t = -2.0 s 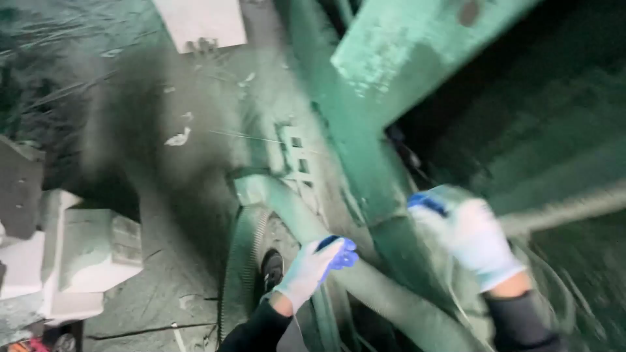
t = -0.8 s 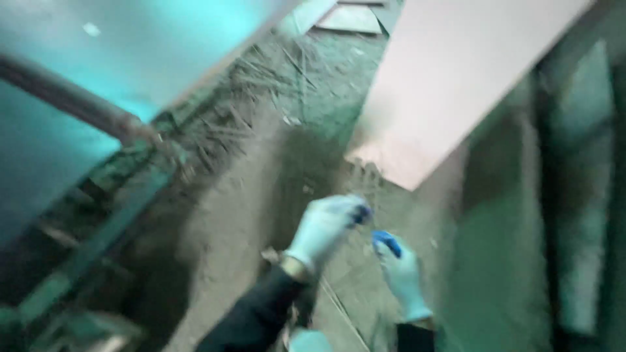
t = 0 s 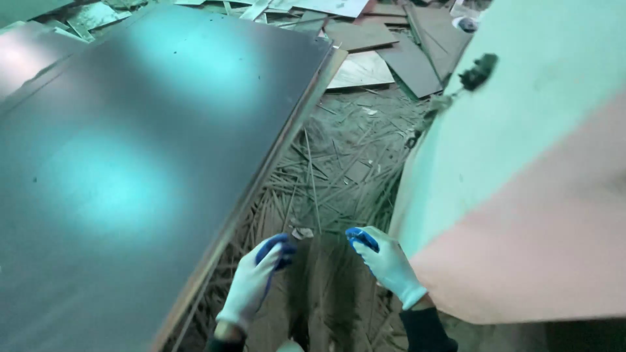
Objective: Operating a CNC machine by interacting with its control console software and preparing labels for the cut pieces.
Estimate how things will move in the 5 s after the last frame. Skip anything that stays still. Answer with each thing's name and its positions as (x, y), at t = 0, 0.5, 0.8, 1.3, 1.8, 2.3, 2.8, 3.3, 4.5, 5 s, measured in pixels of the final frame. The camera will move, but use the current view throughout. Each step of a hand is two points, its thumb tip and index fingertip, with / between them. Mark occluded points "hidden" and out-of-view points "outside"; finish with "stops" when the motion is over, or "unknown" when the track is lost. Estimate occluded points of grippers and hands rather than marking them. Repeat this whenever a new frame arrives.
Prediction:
white label roll: hidden (495, 18) (495, 18) (495, 18) (495, 18) (495, 18) (495, 18) (495, 18) outside (563, 8)
left hand: (276, 246)/(286, 238) (357, 53)/(364, 61) outside/(364, 3) outside outside outside outside (496, 11)/(500, 10) outside outside/(576, 9)
right hand: (353, 241)/(348, 231) (401, 78)/(399, 82) (413, 1)/(416, 3) outside outside outside (498, 4)/(485, 3) (475, 32)/(471, 18) (476, 31)/(471, 27) (486, 23)/(482, 25)

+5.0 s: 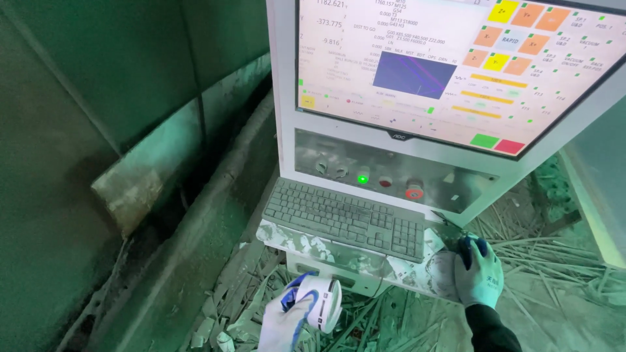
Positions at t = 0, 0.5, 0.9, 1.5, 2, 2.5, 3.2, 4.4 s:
white label roll: (321, 302) (303, 278) (285, 259) (290, 262) (287, 266) (292, 273) (296, 275) (296, 276)
left hand: (313, 297)/(310, 279) (292, 273)/(292, 260) (275, 253)/(276, 245) (278, 258)/(275, 253) (274, 264)/(269, 259) (278, 273)/(277, 264) (286, 269)/(281, 263) (281, 276)/(279, 269)

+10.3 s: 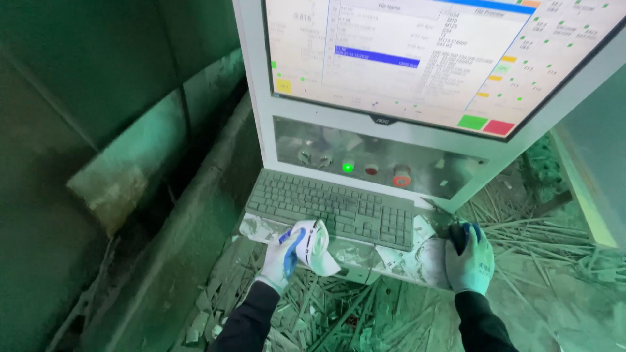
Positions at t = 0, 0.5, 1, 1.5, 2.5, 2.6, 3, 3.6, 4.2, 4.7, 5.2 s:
white label roll: (312, 244) (329, 180) (335, 189) (312, 230) (301, 229) stops
left hand: (303, 234)/(306, 227) (337, 159)/(333, 173) (352, 171)/(339, 183) (298, 224)/(314, 217) (286, 224)/(299, 217) stops

